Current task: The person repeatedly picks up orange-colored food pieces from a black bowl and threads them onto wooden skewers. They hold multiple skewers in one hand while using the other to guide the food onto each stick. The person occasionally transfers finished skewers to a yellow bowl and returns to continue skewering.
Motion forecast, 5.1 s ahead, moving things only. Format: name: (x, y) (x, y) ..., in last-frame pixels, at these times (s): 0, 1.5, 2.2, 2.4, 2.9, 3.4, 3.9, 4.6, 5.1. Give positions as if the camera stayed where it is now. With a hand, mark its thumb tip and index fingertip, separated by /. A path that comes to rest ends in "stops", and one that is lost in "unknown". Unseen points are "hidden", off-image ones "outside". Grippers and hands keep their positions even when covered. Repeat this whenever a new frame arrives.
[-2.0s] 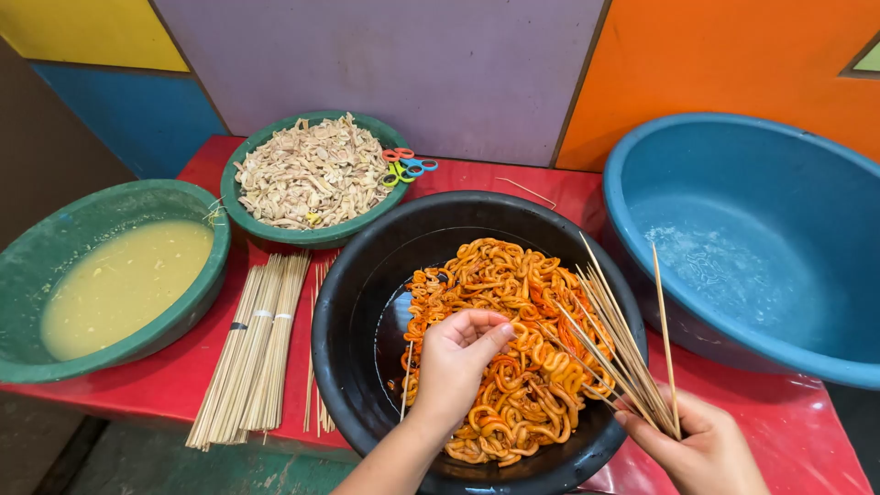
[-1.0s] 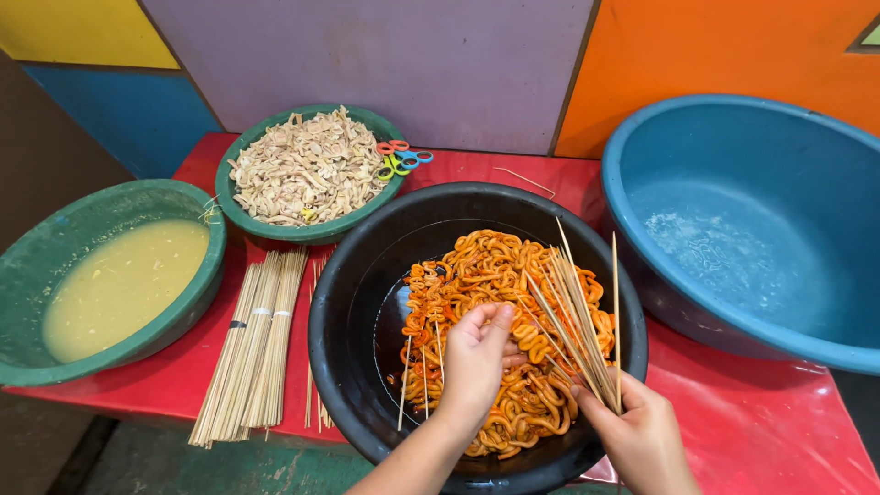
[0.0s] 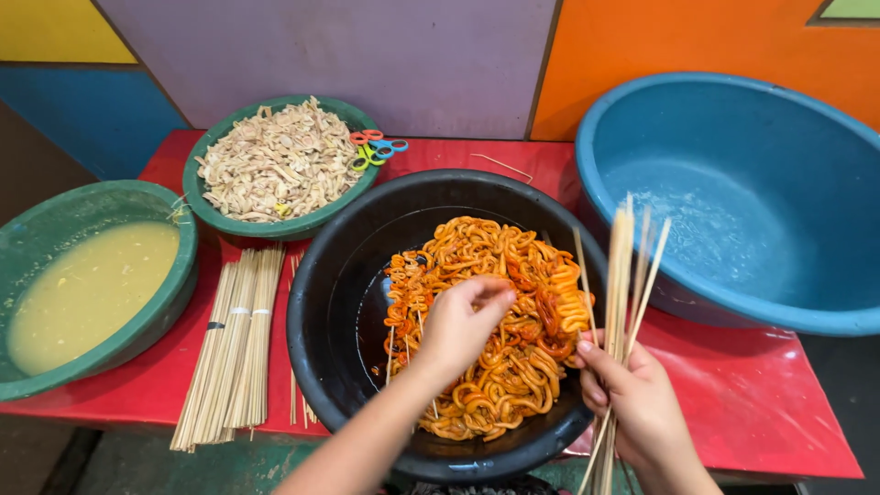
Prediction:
bunch of bare wooden skewers: (620, 323) (558, 301) (571, 327) (567, 327) (568, 308) (584, 315) (581, 315) (589, 317) (579, 314)
wooden skewer threaded with orange food: (569, 305) (516, 342) (540, 347) (534, 346) (530, 335) (552, 353) (547, 344) (557, 354) (547, 346)
left hand: (509, 298)/(506, 292) (490, 309)/(494, 294) (483, 304)/(488, 294) (482, 303)/(487, 291) (487, 322)/(490, 302) (483, 324)/(496, 317) (476, 312)/(482, 301) (478, 329)/(488, 316) (487, 311)/(487, 306)
right hand: (588, 350)/(584, 346) (550, 364)/(545, 358) (575, 395)/(569, 390) (575, 396)/(569, 393) (564, 381)/(562, 366) (606, 388)/(589, 368) (595, 384)/(586, 375) (611, 391)/(598, 377) (603, 386)/(589, 372)

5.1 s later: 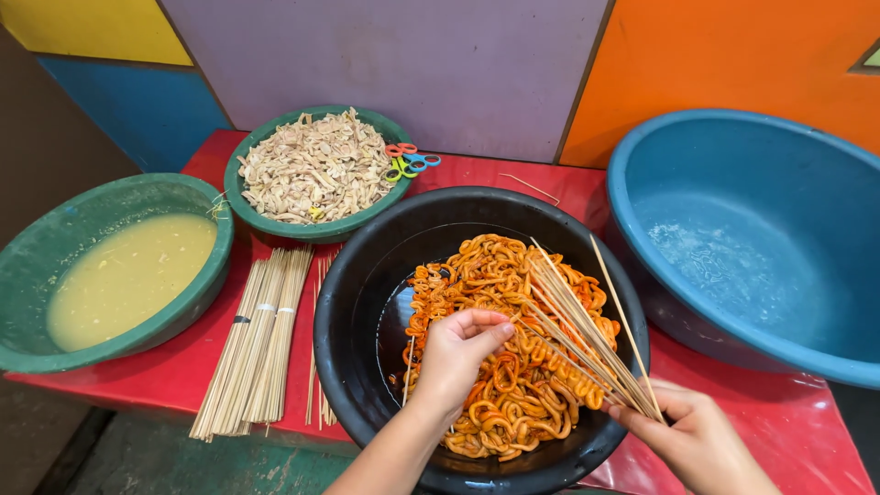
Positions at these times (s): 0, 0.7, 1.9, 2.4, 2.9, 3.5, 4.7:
bunch of bare wooden skewers: (598, 341) (606, 334) (617, 340) (597, 347) (604, 354) (625, 347) (586, 340)
wooden skewer threaded with orange food: (564, 370) (562, 360) (576, 378) (563, 377) (570, 374) (585, 364) (519, 333)
left hand: (509, 329)/(508, 324) (501, 357)/(500, 335) (518, 340)/(532, 343) (520, 350)/(513, 342) (510, 342)/(523, 332) (535, 365)/(548, 371) (521, 325)/(512, 308)
right hand: (618, 415)/(605, 400) (609, 412)/(599, 398) (626, 419)/(616, 431) (599, 426)/(590, 438) (599, 418)/(608, 449) (614, 412)/(603, 427) (571, 403)/(567, 396)

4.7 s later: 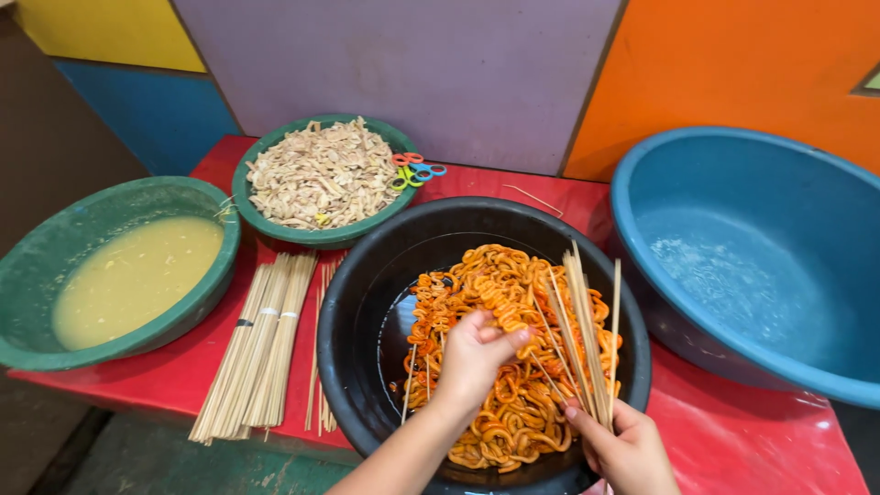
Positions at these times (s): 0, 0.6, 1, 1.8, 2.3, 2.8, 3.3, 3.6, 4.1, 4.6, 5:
bunch of bare wooden skewers: (588, 351) (578, 333) (575, 338) (603, 358) (636, 378) (619, 336) (574, 313) (594, 319) (592, 335) (595, 359) (590, 361)
wooden skewer threaded with orange food: (524, 341) (478, 306) (443, 299) (429, 295) (436, 309) stops
wooden skewer threaded with orange food: hidden hidden hidden hidden (591, 364) (586, 326) (551, 368) (542, 370) (544, 375) (550, 389) (548, 383)
left hand: (525, 333)/(516, 316) (499, 312)/(465, 288) (478, 296)/(461, 269) (444, 278)/(432, 266) (504, 308)/(508, 294) (551, 346)/(533, 333) (550, 375)/(550, 373) (505, 349)/(509, 347) (483, 341)/(495, 325) (495, 349)/(488, 338) (503, 343)/(505, 334)
right hand: (572, 413)/(568, 406) (561, 402)/(558, 394) (563, 405)/(559, 397) (591, 418)/(569, 415) (610, 428)/(604, 396) (603, 388)/(588, 384) (562, 376)/(555, 368) (583, 383)/(579, 378) (592, 393)/(582, 393) (590, 431)/(581, 417) (591, 429)/(584, 424)

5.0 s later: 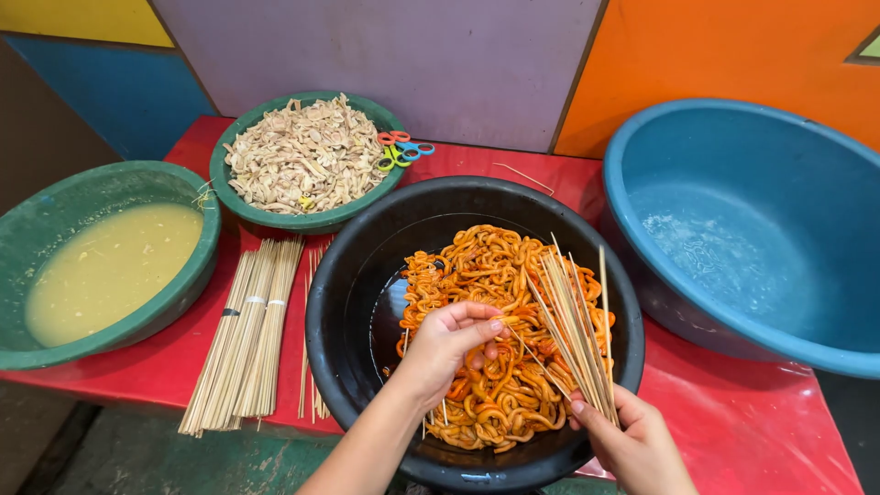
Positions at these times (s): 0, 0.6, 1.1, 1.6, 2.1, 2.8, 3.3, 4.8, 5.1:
bunch of bare wooden skewers: (580, 341) (575, 328) (592, 324) (581, 323) (588, 314) (576, 312) (568, 315) (543, 307) (567, 310)
wooden skewer threaded with orange food: (539, 364) (539, 356) (543, 361) (543, 352) (545, 344) (537, 341) (528, 338) (515, 347) (530, 338)
left hand: (493, 327)/(495, 318) (507, 337)/(512, 318) (503, 337)/(519, 337) (499, 323)/(503, 312) (500, 340)/(503, 320) (503, 309)/(499, 316) (482, 322)/(491, 304) (478, 320)/(477, 313) (484, 307)/(492, 295)
right hand: (582, 408)/(574, 403) (569, 395)/(562, 384) (601, 392)/(592, 380) (586, 390)/(583, 378) (582, 381)/(580, 373) (588, 376)/(575, 367) (571, 378)/(563, 364) (561, 378)/(561, 378) (572, 373)/(566, 361)

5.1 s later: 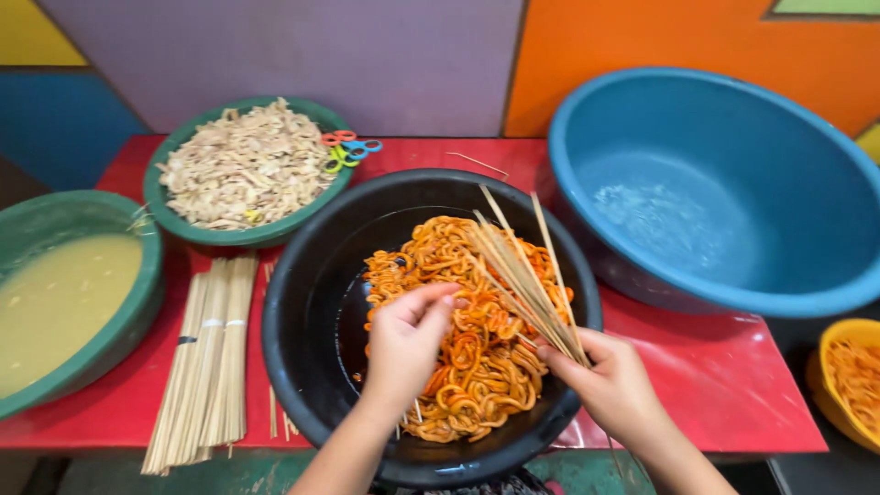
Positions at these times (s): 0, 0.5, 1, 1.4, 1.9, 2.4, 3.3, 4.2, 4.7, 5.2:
bunch of bare wooden skewers: (533, 292) (542, 286) (542, 290) (550, 292) (537, 294) (568, 297) (560, 309) (551, 298) (559, 303) (553, 305)
wooden skewer threaded with orange food: (500, 325) (507, 321) (510, 328) (511, 319) (504, 321) (532, 314) (527, 344) (518, 335) (534, 349) (526, 346)
left hand: (449, 301)/(456, 287) (462, 326)/(461, 308) (471, 309)/(470, 302) (459, 309)/(466, 291) (473, 300)/(485, 303) (474, 326)/(469, 320) (465, 302)/(471, 295) (477, 329)/(483, 303) (465, 322)/(476, 318) (462, 315)/(469, 303)
right hand: (545, 354)/(538, 343) (551, 350)/(542, 338) (560, 356)/(549, 349) (561, 358)/(560, 349) (541, 357)/(535, 346) (551, 346)/(545, 346) (555, 377)/(552, 374) (545, 364)/(541, 363) (575, 371)/(564, 358) (561, 371)/(552, 351)

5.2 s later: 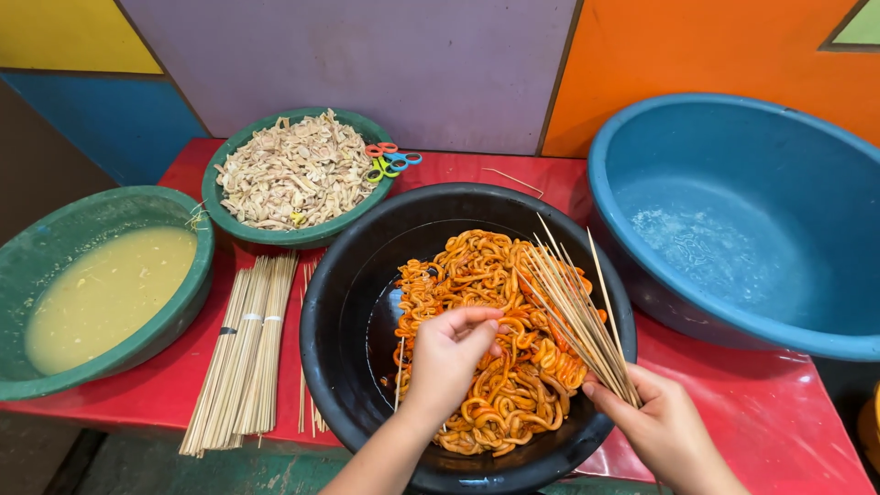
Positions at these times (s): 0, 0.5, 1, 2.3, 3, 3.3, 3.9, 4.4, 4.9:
bunch of bare wooden skewers: (586, 323) (585, 324) (590, 326) (591, 320) (575, 315) (573, 313) (589, 309) (627, 326) (583, 309)
wooden skewer threaded with orange food: (555, 362) (552, 359) (557, 360) (559, 354) (542, 348) (537, 346) (550, 339) (584, 340) (550, 329)
left hand: (495, 325)/(502, 314) (491, 330)/(495, 318) (496, 327)/(501, 315) (499, 316)/(502, 309) (505, 317)/(509, 313) (509, 318)/(518, 318) (523, 325)/(528, 319) (529, 379)/(534, 369) (534, 382)/(540, 369)
right hand: (591, 390)/(582, 369) (592, 393)/(579, 371) (594, 394)/(582, 375) (595, 388)/(589, 368) (572, 383)/(571, 370) (563, 380)/(563, 386) (569, 368)/(570, 373) (610, 378)/(607, 377) (557, 367)/(561, 375)

